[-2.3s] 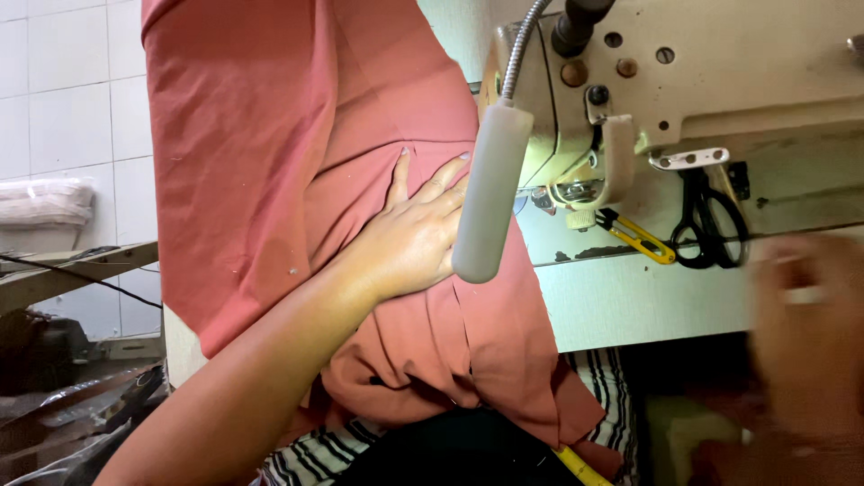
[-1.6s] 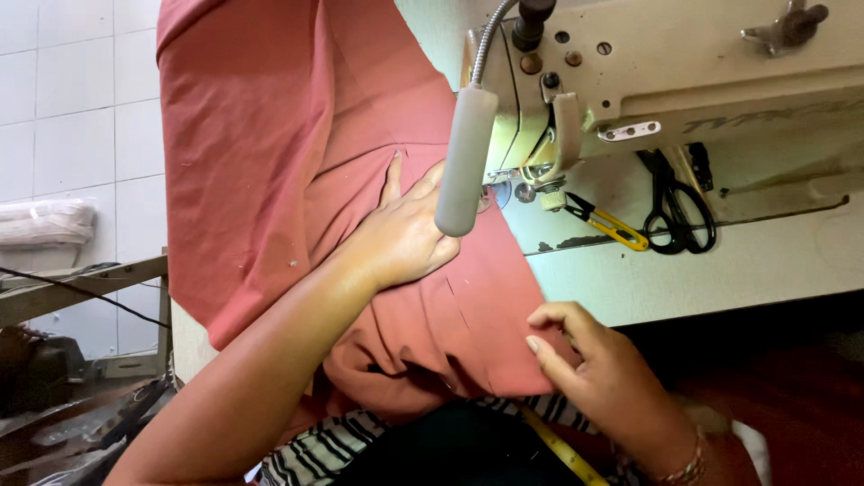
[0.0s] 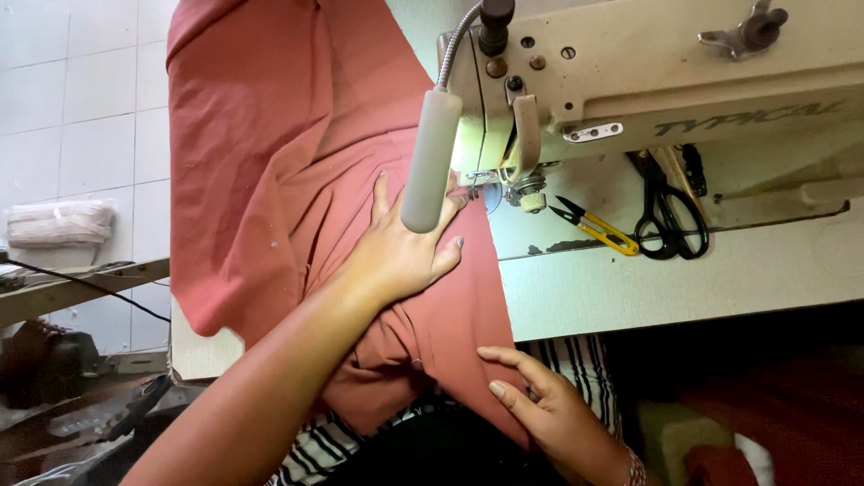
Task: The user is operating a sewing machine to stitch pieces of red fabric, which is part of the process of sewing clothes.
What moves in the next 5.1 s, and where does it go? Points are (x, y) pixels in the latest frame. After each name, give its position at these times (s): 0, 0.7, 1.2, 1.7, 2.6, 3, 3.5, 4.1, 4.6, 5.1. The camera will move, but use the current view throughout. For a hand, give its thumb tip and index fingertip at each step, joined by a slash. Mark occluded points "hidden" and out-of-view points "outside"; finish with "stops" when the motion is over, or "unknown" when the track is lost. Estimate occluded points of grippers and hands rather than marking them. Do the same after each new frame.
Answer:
red fabric garment piece: (344, 216) (343, 221) (335, 219) (321, 226) (302, 235) (297, 233) (305, 235) stops
yellow thread snips: (599, 229) (599, 229) (599, 229) (599, 229) (488, 248) (466, 240) (495, 307) (533, 322) hidden hidden
left hand: (456, 242)/(463, 197) (449, 248)/(453, 199) (448, 249)/(454, 204) (441, 304)/(451, 259) (403, 258)/(401, 256) (398, 257)/(395, 257) (441, 289)/(447, 251) (460, 308)/(460, 252) (457, 312)/(452, 261) (457, 311)/(451, 257)
right hand: (494, 388)/(481, 352) (775, 239)/(752, 225) unknown

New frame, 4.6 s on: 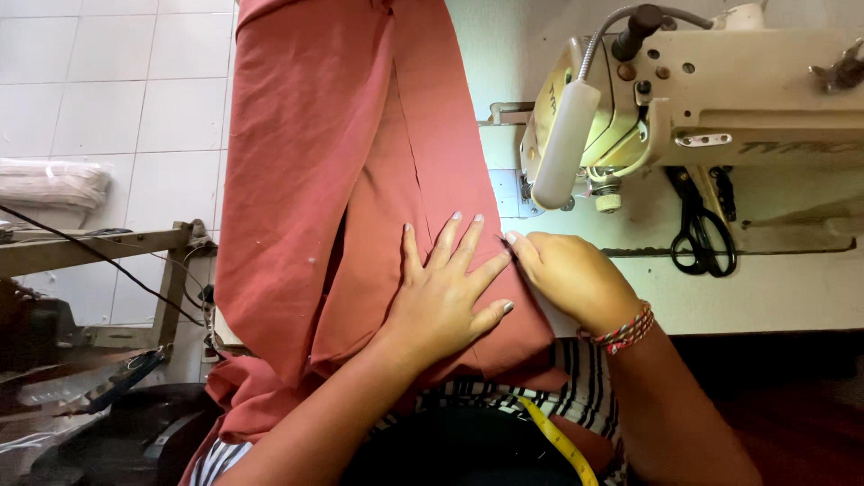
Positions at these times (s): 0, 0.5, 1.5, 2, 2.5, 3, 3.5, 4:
red fabric garment piece: (371, 216) (368, 220) (372, 223) (378, 226) (382, 229) (377, 233) (381, 246) (380, 263)
left hand: (507, 306)/(504, 257) (506, 305)/(505, 253) (428, 277)/(425, 226) (429, 278)/(427, 227) (404, 264)/(404, 209) outside (330, 57)/(342, 18) (408, 123)/(420, 119)
right hand: (509, 234)/(520, 264) (511, 229)/(525, 256) (451, 293)/(472, 275) (548, 254)/(555, 251) (538, 252)/(550, 254) (526, 266)/(541, 266) (512, 383)/(513, 377) (511, 356)/(517, 355)

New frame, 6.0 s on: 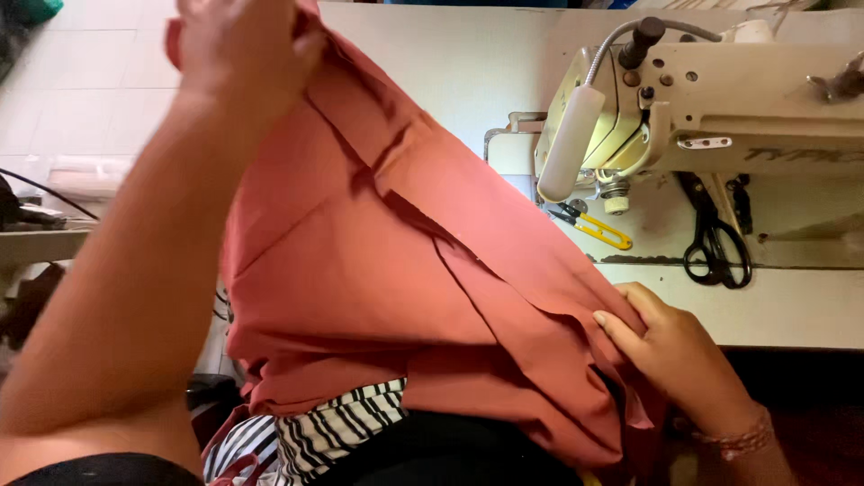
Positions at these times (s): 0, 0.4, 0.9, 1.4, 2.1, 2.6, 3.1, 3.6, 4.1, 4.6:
red fabric garment piece: (412, 263) (422, 278) (408, 303) (408, 296) (394, 286) (400, 273) (403, 264) (396, 268) (387, 277) (395, 268)
left hand: (305, 29)/outside (377, 189)/(376, 144) (382, 193)/(385, 186) (407, 93)/(408, 101) (333, 154)/(325, 158) (393, 31)/(397, 36) (347, 39)/outside (393, 200)/(385, 188) (325, 90)/(342, 95) (338, 33)/(367, 30)
right hand: (599, 323)/(605, 317) (603, 340)/(601, 287) (675, 437)/(667, 433) (504, 310)/(510, 280) (504, 291)/(506, 272) stops

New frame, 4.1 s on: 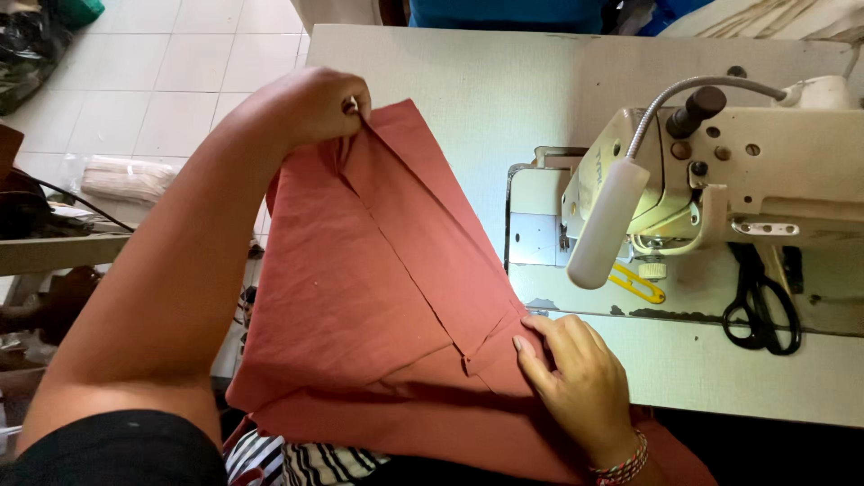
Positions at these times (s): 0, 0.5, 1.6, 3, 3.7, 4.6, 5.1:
red fabric garment piece: (398, 317) (408, 307) (411, 305) (437, 366) (439, 396) (435, 391) (432, 393)
left hand: (344, 119)/(362, 123) (361, 58)/(390, 54) (435, 150)/(413, 111) (538, 300)/(540, 242) (554, 334)/(557, 274) (553, 351)/(558, 291) (549, 358)/(552, 297)
right hand: (523, 341)/(526, 322) (524, 341)/(528, 322) (529, 321)/(534, 321) outside outside outside outside

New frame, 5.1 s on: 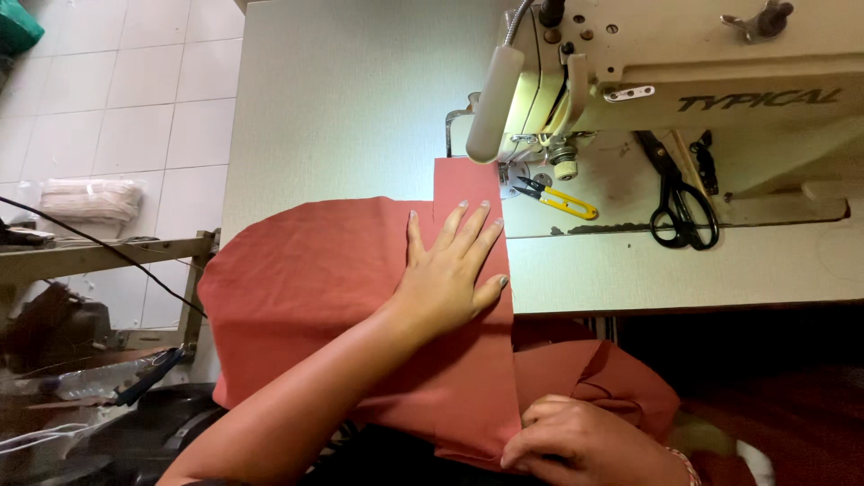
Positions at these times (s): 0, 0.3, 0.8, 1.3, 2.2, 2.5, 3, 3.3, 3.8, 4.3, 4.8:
red fabric garment piece: (394, 321) (396, 323) (397, 327) (399, 330) (396, 306) (396, 305) (395, 303) (397, 299) (397, 288) (391, 293) (385, 292)
left hand: (501, 281)/(498, 225) (503, 290)/(502, 233) (504, 303)/(505, 243) (504, 314)/(508, 257) (508, 266)/(504, 211) (510, 265)/(506, 209) (512, 264)/(508, 210) (511, 247)/(507, 197) (507, 260)/(509, 217) (500, 290)/(498, 242) (401, 263)/(392, 219)
right hand: (514, 459)/(507, 467) (511, 457)/(503, 464) (511, 453)/(501, 457) (511, 448)/(501, 454) (513, 430)/(504, 432) (514, 432)/(505, 431) (515, 435)/(508, 434) (517, 434)/(506, 431) (516, 429)/(502, 422) (553, 250)/(554, 226) (521, 343)/(538, 354)

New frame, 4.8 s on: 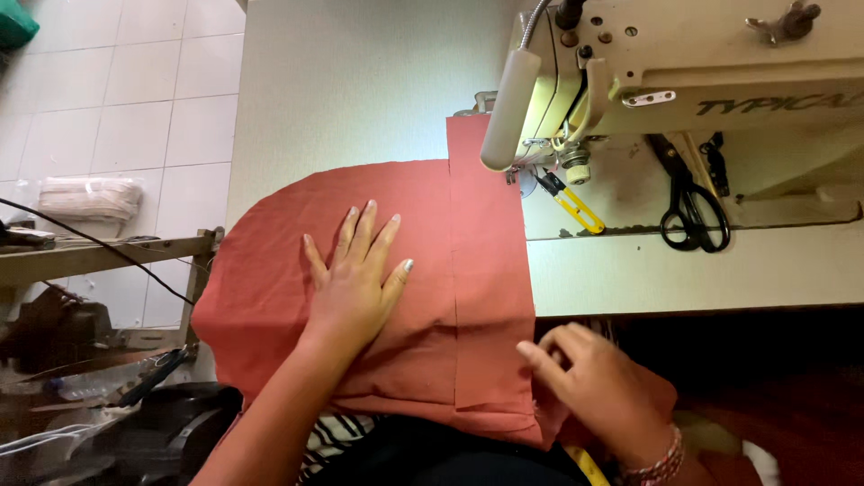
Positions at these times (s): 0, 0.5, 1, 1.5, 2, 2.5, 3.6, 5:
red fabric garment piece: (391, 294) (390, 300) (394, 301) (392, 275) (395, 267) (408, 270) (395, 246) (395, 217)
left hand: (407, 265)/(397, 221) (397, 254)/(389, 213) (503, 324)/(513, 290) (501, 275)/(512, 243) (494, 238)/(506, 207) (367, 134)/(344, 55) (408, 237)/(411, 194) (496, 262)/(511, 233)
right hand: (528, 346)/(545, 357) (504, 404)/(493, 394) (508, 404)/(492, 388) (511, 350)/(504, 347) (518, 367)/(505, 342) (534, 388)/(540, 389) (507, 393)/(496, 376) (527, 368)/(514, 347)

